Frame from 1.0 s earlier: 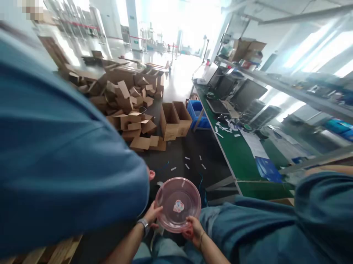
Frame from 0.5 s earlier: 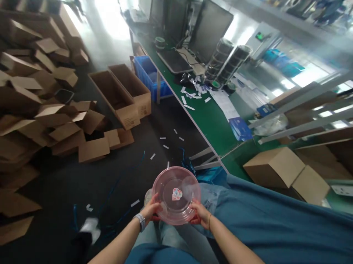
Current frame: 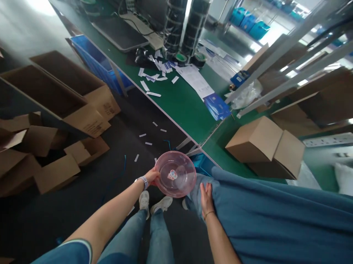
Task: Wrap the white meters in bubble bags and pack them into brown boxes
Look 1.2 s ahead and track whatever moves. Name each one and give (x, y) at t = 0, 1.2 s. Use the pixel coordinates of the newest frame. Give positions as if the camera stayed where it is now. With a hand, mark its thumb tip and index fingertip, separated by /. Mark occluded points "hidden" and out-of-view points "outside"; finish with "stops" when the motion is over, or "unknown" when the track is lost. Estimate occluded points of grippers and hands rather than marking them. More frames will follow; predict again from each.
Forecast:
pink translucent plastic basin: (175, 175) (248, 209)
blue plastic crate: (202, 164) (214, 173)
left hand: (162, 176)/(162, 168) (207, 186)/(207, 185)
right hand: (202, 183)/(209, 182) (240, 216)/(247, 219)

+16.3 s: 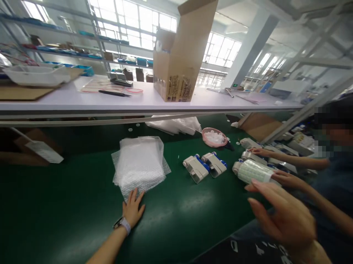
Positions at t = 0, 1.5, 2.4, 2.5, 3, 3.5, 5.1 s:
clear bubble bag: (141, 167) (135, 162) stops
white meter: (196, 168) (201, 165) (213, 160) (213, 161) (208, 170) (205, 169) hidden
white meter: (214, 164) (214, 164) (217, 164) (213, 172) (176, 192) stops
white meter: hidden (248, 169) (248, 169) (248, 169) (248, 169) (246, 173) (193, 188)
left hand: (141, 204)/(144, 192) (189, 177)/(187, 178) (202, 174)/(195, 171) (200, 176)/(194, 173) (191, 188)/(185, 183) (190, 187)/(184, 183) unknown
right hand: (244, 190)/(245, 174) (199, 178)/(198, 169) (222, 165)/(218, 163) (220, 174)/(213, 172) (220, 181)/(214, 174) (243, 174)/(245, 167) (222, 159)/(223, 156)

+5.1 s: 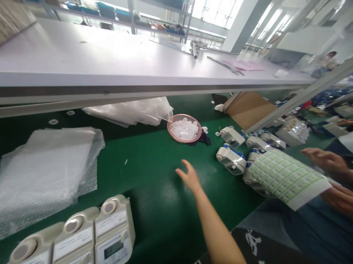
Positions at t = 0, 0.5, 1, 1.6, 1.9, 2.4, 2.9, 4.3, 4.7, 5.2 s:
white meter: (74, 242) (74, 242) (74, 242) (74, 242) (74, 242) (74, 242) (74, 242) outside outside outside
white meter: (114, 231) (114, 231) (114, 231) (114, 231) (114, 231) (114, 231) (114, 231) (81, 251) outside outside
white meter: (232, 159) (226, 157) (203, 184) (146, 220) (145, 220) (145, 220) (145, 220) (116, 233) (62, 260) outside
white meter: (254, 178) (254, 178) (254, 178) (254, 178) (254, 178) (246, 188) (236, 199) (148, 212) (99, 244) outside
right hand: (177, 171)/(183, 163) (225, 160)/(233, 153) (198, 184)/(206, 177) (143, 212)/(142, 212) (194, 217)/(198, 203) unknown

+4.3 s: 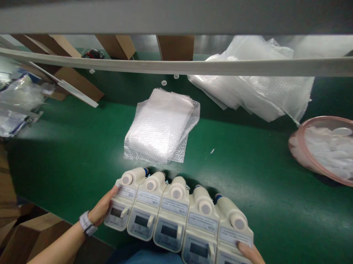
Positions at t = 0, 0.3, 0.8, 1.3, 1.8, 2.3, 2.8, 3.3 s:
white meter: (122, 200) (102, 182) (100, 178) (93, 181) (84, 183) stops
white meter: (146, 208) (118, 190) (103, 191) (91, 195) (78, 205) (92, 197) (103, 192) (103, 192)
white meter: (172, 216) (139, 199) (123, 201) (123, 201) (123, 201) (112, 206) (114, 207) (117, 207)
white meter: (201, 229) (162, 212) (139, 219) (139, 219) (139, 219) (139, 219) (130, 228) (123, 230)
white meter: (234, 235) (188, 228) (169, 233) stops
left hand: (121, 185)/(128, 185) (96, 170)/(107, 172) (80, 209)/(85, 178) unknown
right hand: (237, 239)/(227, 225) (192, 223)/(189, 208) (112, 232)/(126, 211) (85, 219)/(94, 193) (107, 225)/(105, 197) (99, 230)/(110, 202) (125, 258)/(130, 226) outside/(154, 237)

